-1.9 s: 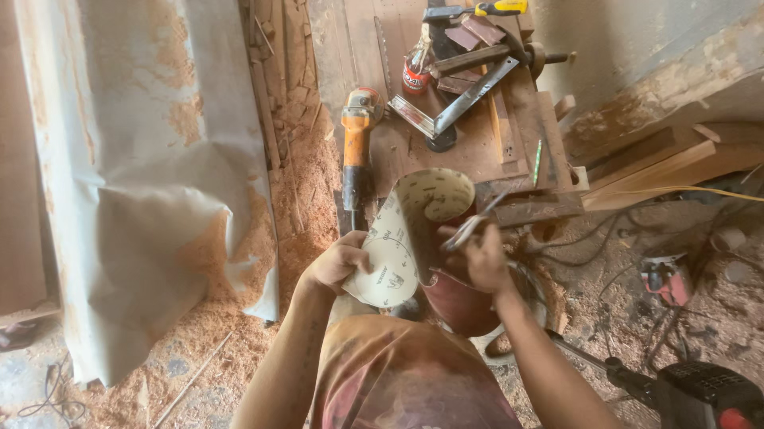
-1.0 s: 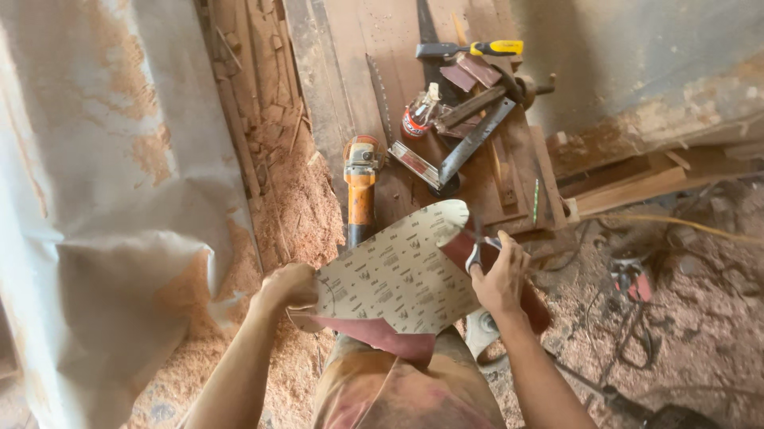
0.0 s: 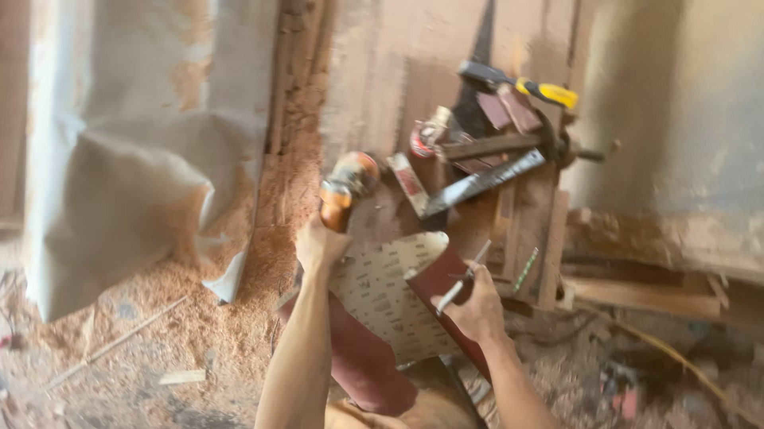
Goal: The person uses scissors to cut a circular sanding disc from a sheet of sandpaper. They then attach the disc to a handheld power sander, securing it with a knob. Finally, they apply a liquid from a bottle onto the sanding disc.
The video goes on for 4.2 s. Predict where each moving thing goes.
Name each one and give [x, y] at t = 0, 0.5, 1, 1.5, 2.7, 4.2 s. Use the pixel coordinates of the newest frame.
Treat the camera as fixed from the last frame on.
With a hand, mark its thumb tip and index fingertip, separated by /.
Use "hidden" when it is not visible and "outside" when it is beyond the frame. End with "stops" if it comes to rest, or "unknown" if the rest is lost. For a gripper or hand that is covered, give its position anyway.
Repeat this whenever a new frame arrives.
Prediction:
white-handled scissors: [461, 282] [275, 420] outside outside outside outside
maroon sandpaper roll with printed backing: [388, 304] outside outside outside outside outside
orange handheld power sander: [338, 209] outside outside outside outside outside
left hand: [345, 239]/[327, 222] outside outside outside outside outside
right hand: [435, 299]/[467, 262] outside/[260, 406] outside outside outside outside

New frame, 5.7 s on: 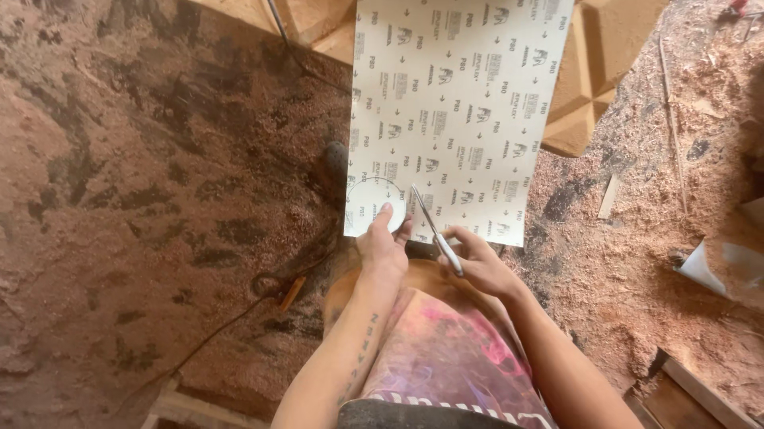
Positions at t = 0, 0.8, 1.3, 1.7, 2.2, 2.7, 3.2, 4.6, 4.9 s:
white-handled scissors: [437, 235] [427, 246] [421, 232] [419, 229] [421, 228] [420, 222] [451, 258] [418, 219] [419, 218]
maroon sandpaper roll with printed backing: [454, 119] [453, 143] [455, 145] [449, 148] [451, 152] [451, 149] [457, 143] stops
right hand: [437, 260]/[434, 247] [430, 268]/[424, 263] [421, 251]/[414, 241] [419, 247]/[412, 237] [423, 248]/[415, 239] [424, 243]/[415, 236] [458, 289]/[450, 270] [425, 243]/[415, 226] [430, 239]/[418, 225]

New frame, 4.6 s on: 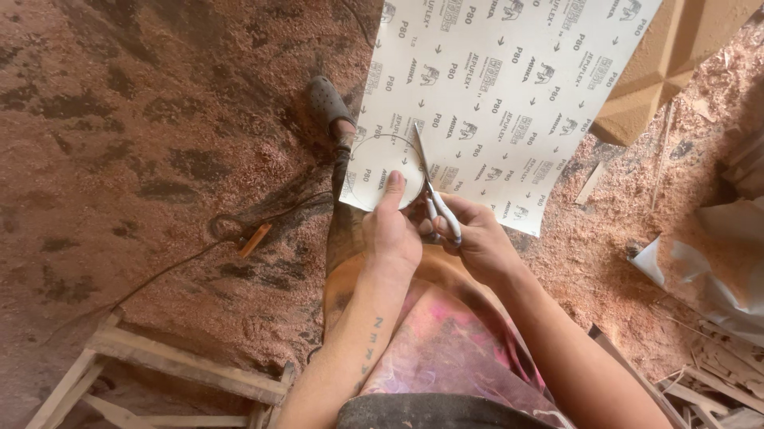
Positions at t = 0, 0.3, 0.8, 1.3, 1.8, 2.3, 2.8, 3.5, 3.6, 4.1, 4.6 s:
white-handled scissors: [432, 192] [433, 190] [435, 186] [437, 180] [437, 174] [442, 170] stops
maroon sandpaper roll with printed backing: [495, 107] [494, 108] [495, 104] [497, 105] [497, 102] [503, 89] [508, 70] [513, 27] [500, 28] [498, 43] [504, 53]
left hand: [393, 175]/[398, 171] [394, 177]/[399, 173] [397, 177]/[401, 175] [398, 178]/[398, 174] [397, 178]/[397, 174] [400, 180]/[393, 173] [403, 178]/[398, 172] [396, 168]/[386, 155] [394, 169]/[382, 157] [389, 179]/[380, 168] [392, 182]/[376, 165]
right hand: [438, 222]/[424, 198] [445, 218]/[428, 198] [443, 211]/[430, 199] [449, 202]/[437, 194] [447, 195]/[436, 189] [452, 191]/[439, 182] [456, 190]/[444, 181] [454, 197]/[442, 186] [457, 198]/[444, 185] [458, 208]/[439, 189] [463, 195]/[442, 186]

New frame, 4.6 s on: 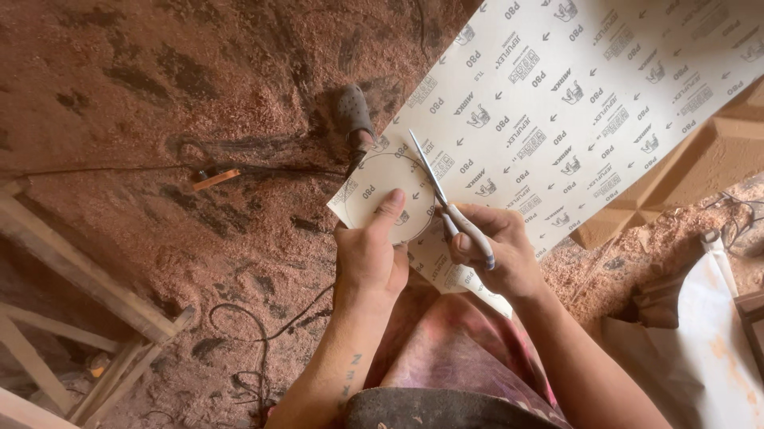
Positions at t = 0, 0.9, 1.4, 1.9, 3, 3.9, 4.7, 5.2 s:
white-handled scissors: [446, 206] [454, 202] [453, 193] [459, 185] [461, 178] [461, 171] [462, 171] [470, 166]
maroon sandpaper roll with printed backing: [549, 131] [558, 124] [560, 113] [566, 101] [559, 87] [549, 67] [554, 54] [542, 43]
left hand: [398, 196]/[387, 171] [401, 197]/[385, 166] [403, 197]/[389, 170] [408, 200]/[396, 177] [414, 199]/[403, 178] [413, 200]/[401, 178] [411, 204]/[404, 183] [415, 198]/[417, 183]
right hand: [457, 238]/[438, 218] [470, 241]/[447, 209] [476, 227]/[450, 205] [480, 220]/[456, 198] [496, 204]/[465, 189] [489, 185]/[466, 179] [499, 197]/[469, 180] [504, 197]/[478, 172]

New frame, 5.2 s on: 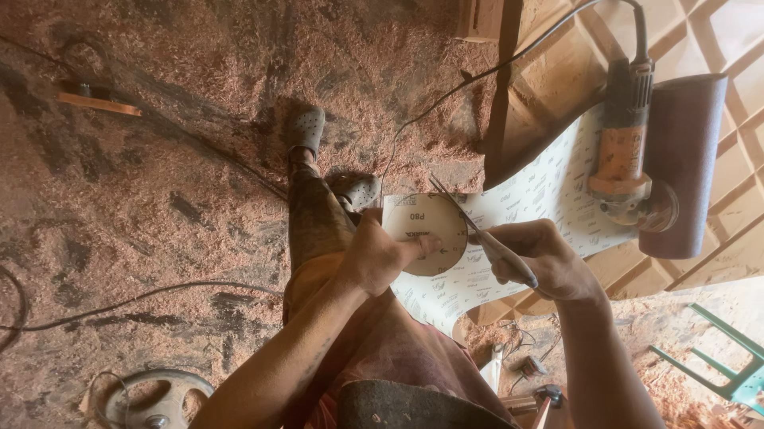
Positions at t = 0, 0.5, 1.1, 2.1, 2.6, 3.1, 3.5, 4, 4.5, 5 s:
white-handled scissors: [480, 235] [491, 238] [504, 236] [564, 248] [581, 268] [579, 257] [573, 270] [573, 278] [600, 292] [588, 361]
maroon sandpaper roll with printed backing: [573, 191] [574, 199] [579, 201] [591, 209] [608, 215] [624, 228] [632, 241] [629, 242] [686, 230] [686, 230]
round sandpaper disc: [426, 234] [435, 231] [448, 223] [508, 225] [532, 237] [579, 203] [590, 238] [580, 239] [590, 293] [679, 312]
left hand: [438, 240]/[438, 229] [446, 242]/[446, 231] [460, 240]/[458, 228] [505, 250]/[509, 225] [526, 265]/[527, 236] [592, 208]/[581, 193] [612, 234]/[608, 213] [599, 237]/[597, 222] [610, 294]/[605, 254] [745, 307]/[702, 284]
right hand: [505, 266]/[476, 241] [512, 274]/[484, 246] [532, 279]/[493, 247] [595, 309]/[545, 256] [589, 327]/[555, 270] [552, 301]/[554, 265] [542, 306]/[561, 265] [537, 312]/[566, 276] [561, 329]/[581, 275] [548, 428]/[574, 319]

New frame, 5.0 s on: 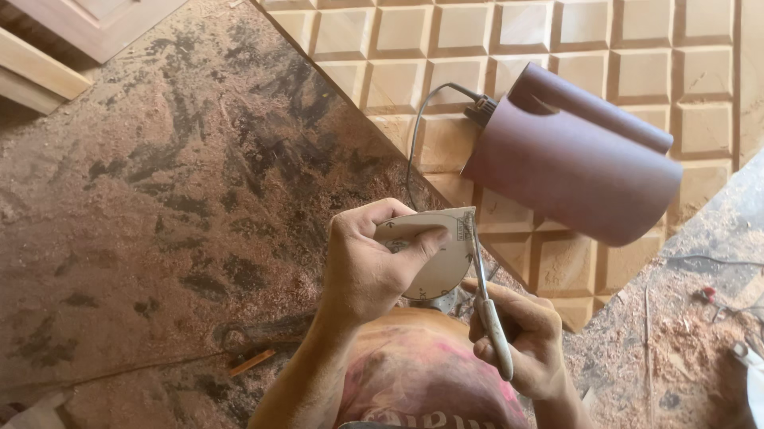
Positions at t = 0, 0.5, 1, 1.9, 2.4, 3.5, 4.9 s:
white-handled scissors: [485, 298] [459, 285] [456, 285] [470, 302] [469, 311] [465, 330] [469, 331]
round sandpaper disc: [430, 253] [408, 243] [403, 242] [413, 254] [412, 262] [409, 289] [406, 290]
left hand: [445, 232]/[434, 235] [428, 222]/[418, 223] [422, 224]/[415, 223] [435, 242]/[430, 233] [430, 255]/[433, 240] [423, 284]/[417, 274] [437, 246]/[418, 271]
right hand: [477, 350]/[471, 281] [450, 337]/[445, 288] [443, 336]/[442, 316] [454, 360]/[458, 289] [446, 368]/[456, 299] [444, 391]/[449, 323] [450, 384]/[454, 317]

